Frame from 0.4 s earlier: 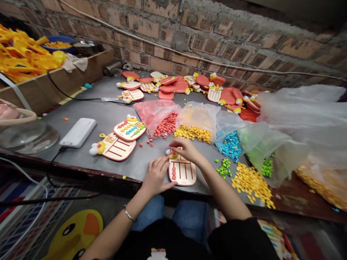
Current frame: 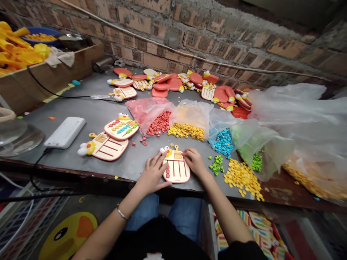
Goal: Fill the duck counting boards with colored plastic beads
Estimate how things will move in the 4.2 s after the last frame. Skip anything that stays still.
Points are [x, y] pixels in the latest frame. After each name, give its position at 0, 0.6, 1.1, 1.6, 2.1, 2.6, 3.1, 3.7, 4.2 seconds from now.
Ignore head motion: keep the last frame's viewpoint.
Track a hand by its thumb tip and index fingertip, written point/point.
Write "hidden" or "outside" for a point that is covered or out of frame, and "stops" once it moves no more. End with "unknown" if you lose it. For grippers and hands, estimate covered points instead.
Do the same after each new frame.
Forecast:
red plastic bead: [183, 154] [167, 167] [167, 165] [167, 165] hidden hidden hidden hidden hidden
yellow plastic bead: hidden hidden [174, 137] [185, 155] [175, 157] [174, 175] stops
yellow plastic bead: hidden hidden hidden hidden hidden hidden [189, 143] [183, 160] [174, 171]
left hand: [171, 182]/[169, 166] [172, 186]/[169, 161] [171, 185]/[170, 164] [174, 183]/[173, 160] [172, 181]/[171, 158] [172, 180]/[174, 162] [172, 186]/[175, 172] [172, 181]/[173, 158] [173, 181]/[173, 159]
right hand: [184, 155]/[183, 158] [167, 164]/[167, 167] [174, 141]/[172, 142] [185, 158]/[183, 159] [179, 161]/[176, 155] [181, 152]/[179, 149] [189, 144]/[188, 143] [184, 161]/[182, 162] [177, 163]/[174, 157]

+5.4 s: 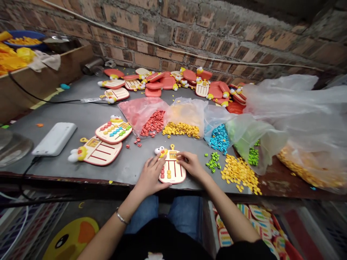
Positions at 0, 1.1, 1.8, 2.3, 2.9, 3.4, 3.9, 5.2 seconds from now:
blue plastic bead: hidden hidden hidden hidden hidden [213, 142] [188, 160] [179, 161]
left hand: [169, 182]/[168, 159] [168, 181]/[168, 164] [168, 181]/[168, 157] [167, 180]/[168, 157] [175, 181]/[178, 161] [177, 182]/[180, 163] unknown
right hand: [176, 160]/[173, 156] [179, 151]/[177, 152] [178, 160]/[177, 160] [175, 164]/[173, 162] [217, 144]/[213, 142] [212, 144]/[210, 144] [190, 161]/[187, 163] [182, 163]/[180, 163]

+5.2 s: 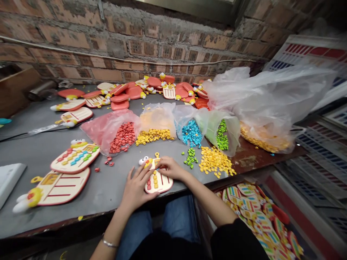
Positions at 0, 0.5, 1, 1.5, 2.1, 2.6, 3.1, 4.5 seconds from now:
blue plastic bead: [158, 168] [160, 171] [162, 179] stops
blue plastic bead: hidden hidden [187, 140] [172, 146] [162, 163] [161, 175] stops
blue plastic bead: hidden hidden hidden hidden hidden [187, 140] [178, 146] [160, 171]
right hand: [159, 170]/[157, 170] [161, 174]/[156, 173] [187, 141]/[185, 139] [175, 148]/[171, 148] [162, 164]/[161, 167] [185, 142]/[182, 143] [179, 146]/[176, 146] [184, 143]/[183, 141]

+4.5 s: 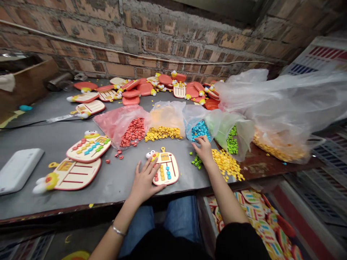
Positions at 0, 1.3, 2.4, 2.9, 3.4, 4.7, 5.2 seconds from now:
green plastic bead: hidden [186, 152] [175, 174] stops
green plastic bead: hidden hidden [180, 153] [170, 156] [175, 154] [174, 170] [174, 170]
right hand: [193, 143]/[192, 141] [186, 152]/[184, 154] [182, 152]/[179, 154] [171, 157]/[168, 157] [177, 153]/[173, 153] [172, 159]/[166, 153] [186, 157]/[183, 156]

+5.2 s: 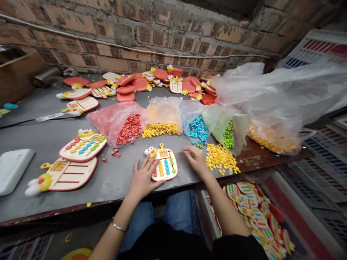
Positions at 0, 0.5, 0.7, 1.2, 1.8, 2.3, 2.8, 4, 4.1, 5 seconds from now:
right hand: [184, 152]/[181, 152] [176, 150]/[172, 151] [169, 151]/[166, 153] [197, 158]/[194, 159] [191, 164]/[188, 165] [186, 166]/[183, 167] [170, 150]/[170, 153] [168, 151]/[167, 150] stops

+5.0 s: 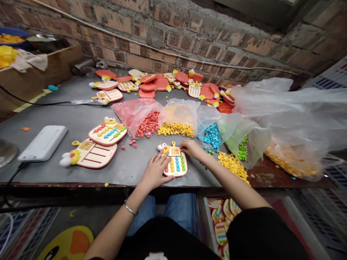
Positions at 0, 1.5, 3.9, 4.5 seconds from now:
left hand: [173, 176]/[172, 157] [173, 162]/[178, 151] unknown
right hand: [180, 150]/[180, 151] [179, 164]/[175, 155] unknown

